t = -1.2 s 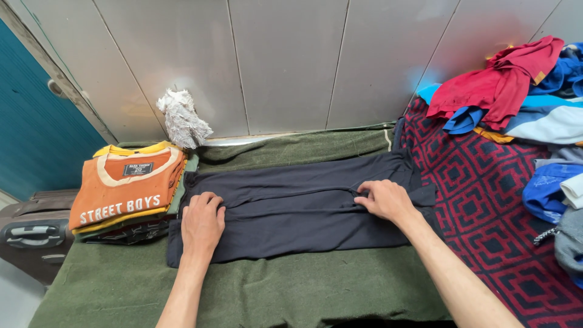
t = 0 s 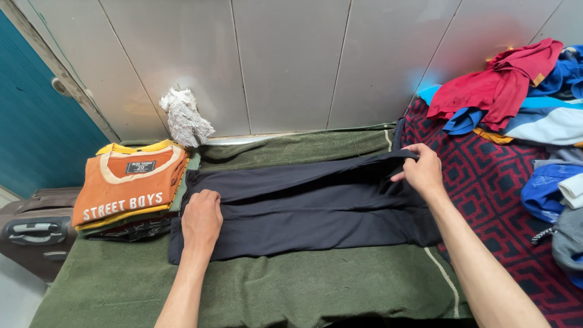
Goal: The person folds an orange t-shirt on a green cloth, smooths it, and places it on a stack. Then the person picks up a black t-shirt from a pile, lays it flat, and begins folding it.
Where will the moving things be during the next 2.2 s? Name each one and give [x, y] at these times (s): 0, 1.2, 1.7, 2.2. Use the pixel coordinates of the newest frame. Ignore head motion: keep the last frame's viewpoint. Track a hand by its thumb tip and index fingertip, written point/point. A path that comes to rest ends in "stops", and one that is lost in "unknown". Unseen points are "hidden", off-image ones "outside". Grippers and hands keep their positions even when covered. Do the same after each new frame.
left hand: [218, 200]/[217, 200] [211, 215]/[212, 211] [208, 222]/[204, 208] [255, 219]/[250, 206]
right hand: [408, 161]/[402, 152] [390, 206]/[397, 200] [404, 217]/[394, 204] [410, 214]/[400, 205]

